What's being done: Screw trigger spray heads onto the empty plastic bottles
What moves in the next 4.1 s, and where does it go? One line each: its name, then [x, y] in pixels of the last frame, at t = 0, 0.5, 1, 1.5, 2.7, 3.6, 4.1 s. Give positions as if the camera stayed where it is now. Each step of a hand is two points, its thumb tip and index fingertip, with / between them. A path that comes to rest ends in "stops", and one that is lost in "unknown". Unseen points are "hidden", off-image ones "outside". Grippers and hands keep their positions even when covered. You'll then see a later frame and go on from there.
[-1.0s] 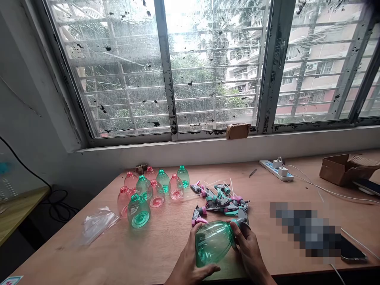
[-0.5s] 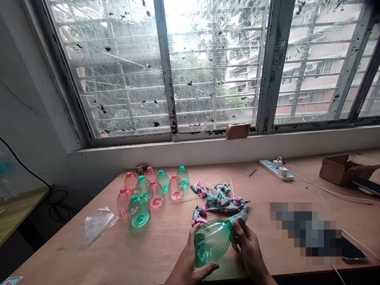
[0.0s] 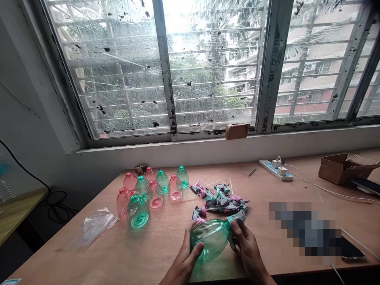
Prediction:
left hand: [199, 242]/[198, 222] [196, 235]/[198, 221] [198, 238]/[197, 220] [213, 261]/[198, 229] [196, 246]/[196, 218] [200, 255]/[195, 216] [194, 240]/[196, 219]
right hand: [232, 221]/[229, 230] [231, 221]/[231, 230] [231, 221]/[231, 232] [231, 222]/[233, 236] [232, 220]/[234, 235] stops

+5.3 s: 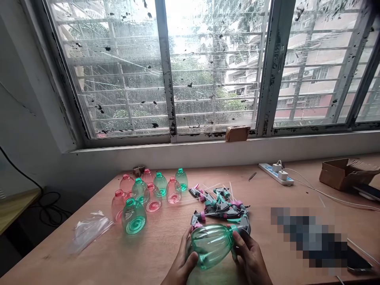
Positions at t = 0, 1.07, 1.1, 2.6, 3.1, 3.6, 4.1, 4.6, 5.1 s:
green plastic bottle: [211, 245] [210, 249] [210, 249] [237, 258] [259, 185] [262, 187] stops
grey and teal trigger spray head: [244, 226] [242, 226] [242, 226] [263, 220] [265, 163] [264, 166] stops
green plastic bottle: [134, 218] [134, 218] [134, 218] [134, 218] [134, 218] [134, 218] [134, 218] [165, 233] [202, 247]
left hand: [193, 255]/[197, 225] [198, 270]/[196, 227] [196, 268]/[197, 227] [212, 263]/[220, 246] [225, 272]/[227, 262] [225, 274]/[229, 262] [135, 207]/[112, 200] [166, 230]/[161, 216] [207, 260]/[192, 229]
right hand: [234, 234]/[234, 246] [234, 237]/[227, 235] [234, 237]/[227, 234] [250, 221]/[254, 241] [256, 159]/[259, 157] [260, 175]/[266, 169] [246, 225]/[252, 207] [238, 232]/[235, 214] [224, 213]/[215, 206]

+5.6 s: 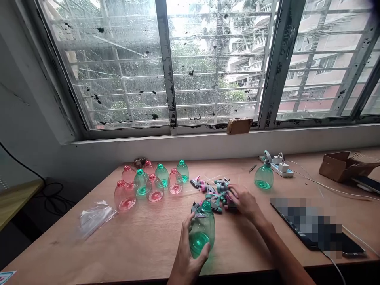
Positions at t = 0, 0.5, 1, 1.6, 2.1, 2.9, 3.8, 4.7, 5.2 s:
green plastic bottle: [202, 233] [206, 232] [210, 234] [208, 237] [213, 236] [216, 229] [219, 234] stops
grey and teal trigger spray head: [232, 198] [286, 192] [234, 204] [227, 199] [252, 224] [255, 225] [260, 229] [258, 225] [256, 225]
left hand: [206, 241]/[195, 214] [208, 248]/[201, 214] [209, 254]/[204, 216] [209, 249]/[203, 220] [210, 246]/[206, 222] [208, 244]/[199, 210] [217, 262]/[203, 215] [213, 249]/[206, 218] [213, 251]/[204, 218]
right hand: [228, 192]/[225, 189] [282, 186]/[274, 179] [234, 197]/[229, 191] [222, 209]/[220, 209] [230, 217]/[230, 221] [234, 217]/[237, 229] [236, 217]/[244, 231] [235, 215]/[243, 227] [235, 215]/[242, 233]

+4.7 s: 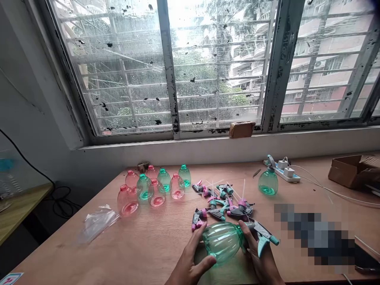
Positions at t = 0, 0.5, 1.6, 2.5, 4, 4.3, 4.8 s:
left hand: [214, 258]/[207, 224] [215, 260]/[206, 225] [210, 252]/[203, 223] [204, 244]/[201, 220] [211, 255]/[203, 222] [223, 281]/[204, 222] [223, 278]/[203, 221]
right hand: [237, 223]/[246, 236] [237, 222]/[245, 242] [234, 225]/[243, 238] [233, 225]/[241, 238] [235, 224]/[244, 244] stops

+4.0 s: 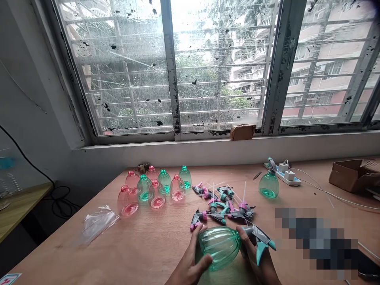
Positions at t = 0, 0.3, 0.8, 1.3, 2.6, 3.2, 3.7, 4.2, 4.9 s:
left hand: [212, 258]/[203, 224] [224, 284]/[205, 224] [224, 282]/[203, 223] [225, 284]/[205, 224] [204, 246]/[204, 226] [210, 256]/[206, 226] [206, 249]/[205, 226] [206, 253]/[205, 228] outside/[205, 224]
right hand: [236, 226]/[245, 247] [237, 226]/[245, 245] [237, 228]/[244, 246] [239, 227]/[245, 244] [235, 231]/[238, 235] [236, 231]/[240, 241] [235, 231]/[238, 234] [235, 231]/[238, 236] [236, 230]/[241, 238]

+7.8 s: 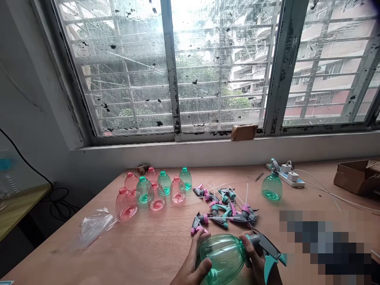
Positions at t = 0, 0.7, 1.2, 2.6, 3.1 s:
left hand: [208, 265]/[205, 229] [207, 259]/[205, 230] [209, 272]/[205, 228] outside/[209, 230] [214, 266]/[206, 228]
right hand: [236, 238]/[245, 246] [237, 236]/[250, 254] [236, 236]/[247, 249] unknown

